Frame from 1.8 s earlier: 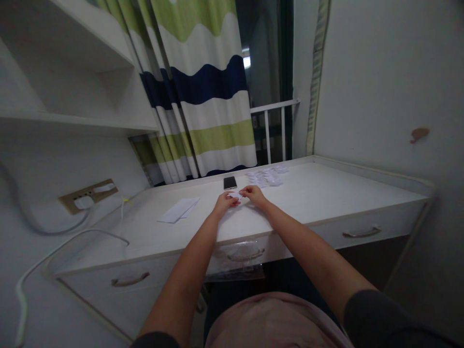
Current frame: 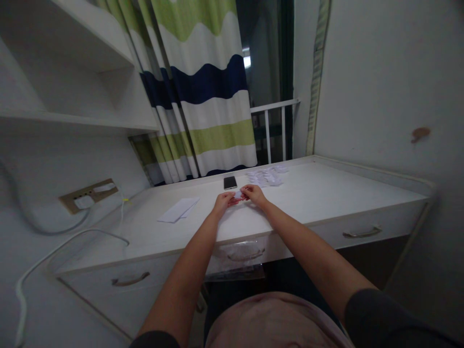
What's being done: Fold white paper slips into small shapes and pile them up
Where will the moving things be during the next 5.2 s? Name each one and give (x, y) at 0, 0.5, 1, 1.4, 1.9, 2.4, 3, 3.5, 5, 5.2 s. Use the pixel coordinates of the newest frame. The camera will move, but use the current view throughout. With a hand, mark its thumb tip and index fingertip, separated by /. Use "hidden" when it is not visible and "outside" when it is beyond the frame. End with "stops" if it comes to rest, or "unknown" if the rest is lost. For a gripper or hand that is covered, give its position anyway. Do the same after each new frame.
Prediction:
left hand: (236, 191)/(237, 194) (239, 196)/(239, 194) (239, 198)/(236, 192) (238, 197)/(236, 190) (235, 198)/(235, 189) (234, 198)/(235, 193) (236, 195)/(234, 192) (239, 201)/(235, 188) (244, 200)/(242, 200) (241, 197)/(240, 198)

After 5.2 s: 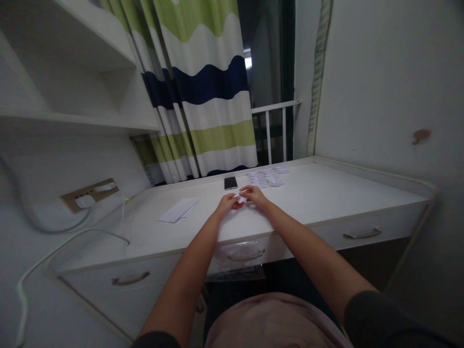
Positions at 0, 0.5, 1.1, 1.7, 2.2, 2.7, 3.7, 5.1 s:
left hand: (242, 198)/(240, 198) (236, 195)/(235, 194) (234, 195)/(235, 196) (237, 194)/(236, 195) (237, 200)/(237, 195) (236, 200)/(237, 196) (236, 193)/(235, 194) (233, 195)/(232, 197)
right hand: (238, 194)/(239, 192) (237, 200)/(235, 195) (234, 200)/(236, 198) (237, 195)/(237, 198) (239, 195)/(241, 201) (238, 195)/(240, 201) (239, 196)/(237, 194) (234, 202)/(235, 201)

